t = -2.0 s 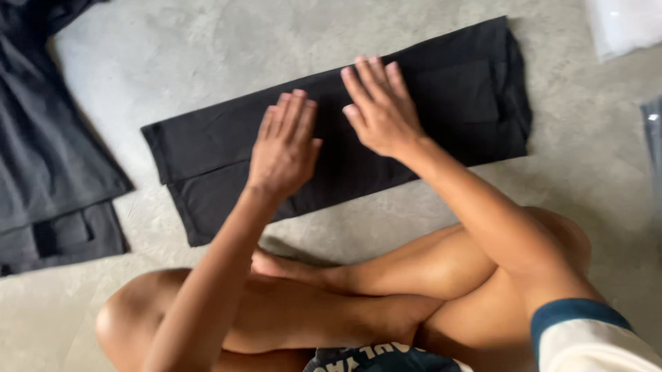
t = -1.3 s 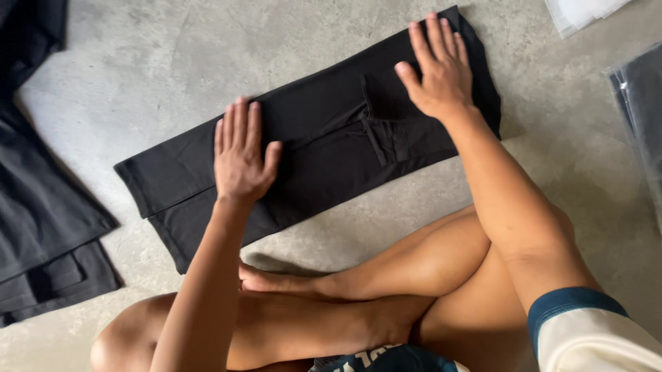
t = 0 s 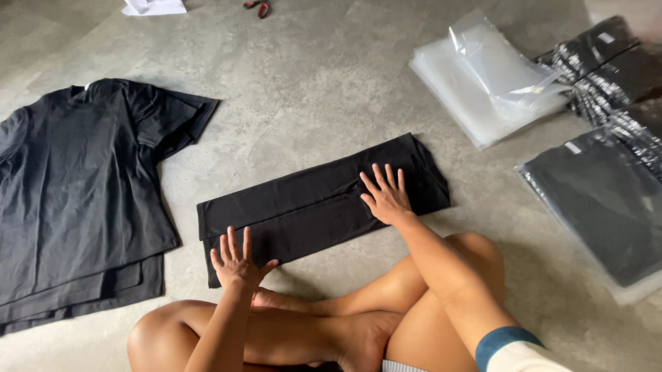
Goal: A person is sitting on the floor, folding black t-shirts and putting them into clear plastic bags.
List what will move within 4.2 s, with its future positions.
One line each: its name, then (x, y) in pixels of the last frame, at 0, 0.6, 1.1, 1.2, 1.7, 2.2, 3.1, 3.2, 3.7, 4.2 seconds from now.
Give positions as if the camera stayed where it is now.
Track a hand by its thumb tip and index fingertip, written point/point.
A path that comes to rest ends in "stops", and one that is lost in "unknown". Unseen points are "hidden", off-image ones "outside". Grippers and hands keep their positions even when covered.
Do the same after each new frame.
left hand: (278, 261)/(245, 231) (305, 303)/(281, 309) (316, 346)/(292, 343) outside (249, 247)/(228, 231) (258, 263)/(231, 239) (338, 245)/(342, 214) (346, 245)/(346, 210) (331, 203)/(315, 181) (237, 209)/(216, 192)
right hand: (362, 197)/(361, 175) (352, 250)/(363, 230) (383, 312)/(406, 315) (388, 332)/(411, 335) (382, 192)/(384, 178) (385, 204)/(392, 178) (343, 212)/(342, 185) (346, 213)/(342, 185) (355, 180)/(355, 158) (361, 183)/(366, 159)

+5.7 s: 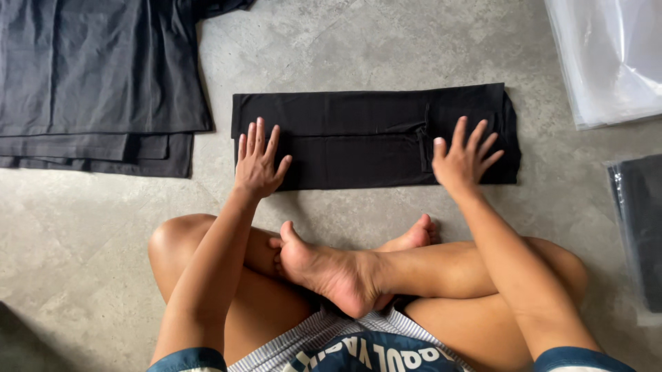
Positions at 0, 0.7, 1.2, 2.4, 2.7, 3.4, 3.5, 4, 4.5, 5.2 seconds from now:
folded black t-shirt: (374, 138) (368, 107) (370, 97) (379, 110) (386, 123) (384, 159) (387, 156) (402, 88) (397, 96) (389, 107)
left hand: (290, 158)/(276, 127) (319, 186)/(294, 154) (267, 183)/(283, 168) (287, 180)/(292, 181) (289, 195)/(290, 198) (326, 285)/(331, 281) (331, 275)/(338, 273) (395, 41)/(403, 46) (365, 51)/(353, 49) (335, 159)/(328, 164)
right hand: (438, 144)/(463, 122) (412, 98)/(424, 68) (367, 198)/(347, 178) (340, 228)/(339, 219) (354, 244)/(343, 239) (390, 290)/(379, 285) (384, 284)/(379, 277) (443, 53)/(442, 54) (448, 54)/(450, 40) (426, 159)/(434, 156)

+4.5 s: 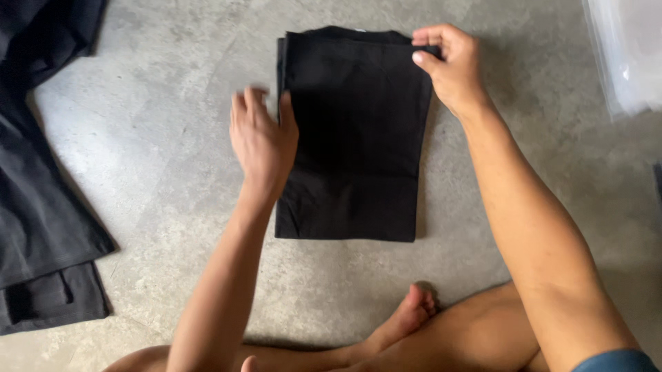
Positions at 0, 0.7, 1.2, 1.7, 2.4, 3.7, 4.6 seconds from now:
folded black t-shirt: (352, 136) (345, 143) (332, 187) (326, 186) (332, 180) (329, 206) (320, 211)
left hand: (285, 93)/(267, 93) (292, 232)/(285, 238) (244, 226)/(228, 230) (252, 247)/(240, 249) (244, 251)/(237, 259) (235, 184)/(216, 170) (322, 228)/(313, 196)
right hand: (414, 53)/(414, 32) (409, 199)/(419, 192) (357, 253)/(399, 222) (361, 253)/(379, 220) (400, 246)/(412, 212) (387, 157)/(385, 142) (324, 211)/(316, 183)

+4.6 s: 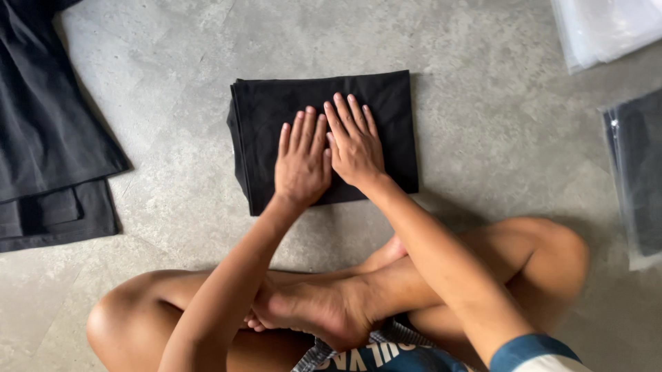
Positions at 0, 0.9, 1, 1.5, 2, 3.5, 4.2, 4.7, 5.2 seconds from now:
folded black t-shirt: (325, 141) (325, 141) (325, 141) (325, 141) (325, 141) (313, 166) (357, 247) (317, 88) (320, 84)
left hand: (328, 148)/(322, 115) (299, 115)/(276, 79) (287, 116)/(263, 83) (325, 176)/(313, 136) (277, 178)/(264, 146) (202, 143)/(205, 128) (248, 293)/(225, 255) (269, 119)/(245, 118) (295, 169)/(287, 170)
right hand: (330, 132)/(325, 104) (338, 109)/(341, 73) (361, 101)/(367, 69) (333, 147)/(339, 111) (351, 162)/(364, 127) (310, 248)/(285, 236) (511, 212)/(501, 177) (376, 115)/(387, 91) (392, 129)/(400, 126)

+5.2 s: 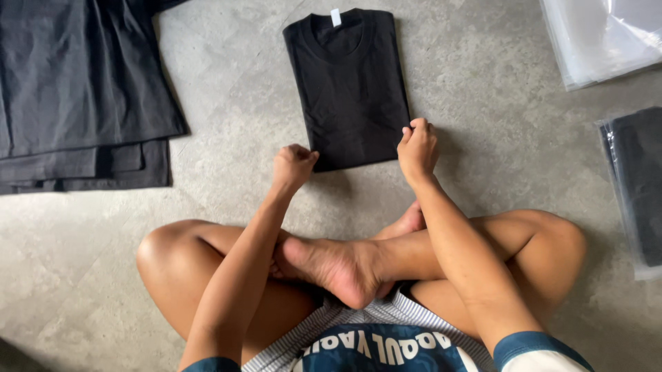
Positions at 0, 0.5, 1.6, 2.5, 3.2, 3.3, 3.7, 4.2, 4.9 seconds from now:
folded black t-shirt: (349, 90) (352, 115) stops
clear plastic zip bag: (607, 39) (607, 39) (607, 39) (607, 39) (607, 39) (607, 39) outside outside outside
left hand: (321, 157)/(314, 159) (335, 150)/(327, 119) (351, 125)/(326, 95) (355, 162)/(350, 126) (373, 165)/(366, 122) (371, 166)/(365, 123) (374, 164)/(367, 123) (373, 166)/(367, 124) (370, 168)/(362, 127)
right hand: (407, 129)/(414, 126) (359, 134)/(361, 109) (358, 118)/(362, 90) (367, 140)/(384, 112) outside outside (634, 33)/(638, 16) (601, 68)/(587, 39) (481, 42)/(480, 5)

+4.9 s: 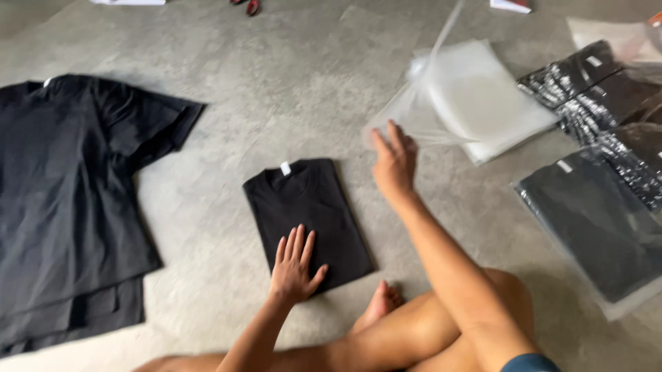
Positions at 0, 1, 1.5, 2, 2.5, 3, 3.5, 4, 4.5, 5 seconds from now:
folded black t-shirt: (308, 226) (308, 226) (308, 226) (308, 226) (315, 222) (328, 235) (326, 236) stops
clear plastic zip bag: (429, 93) (317, 224) (256, 221) (265, 222) (251, 227) (231, 225) (208, 209) stops
left hand: (327, 268)/(313, 233) (295, 266)/(290, 268) (213, 267)/(201, 273) (294, 288)/(260, 246) (250, 253)/(214, 234) (255, 244)/(220, 223) (269, 238)/(247, 227) (300, 288)/(279, 294) (278, 277)/(272, 292) (279, 262)/(273, 270)
right hand: (386, 156)/(375, 134) (298, 300)/(294, 287) (288, 285)/(284, 261) (314, 256)/(305, 240) (360, 240)/(367, 233) (363, 231)/(376, 230) (361, 227)/(366, 220) (351, 238)/(362, 222) outside (292, 365)/(296, 359)

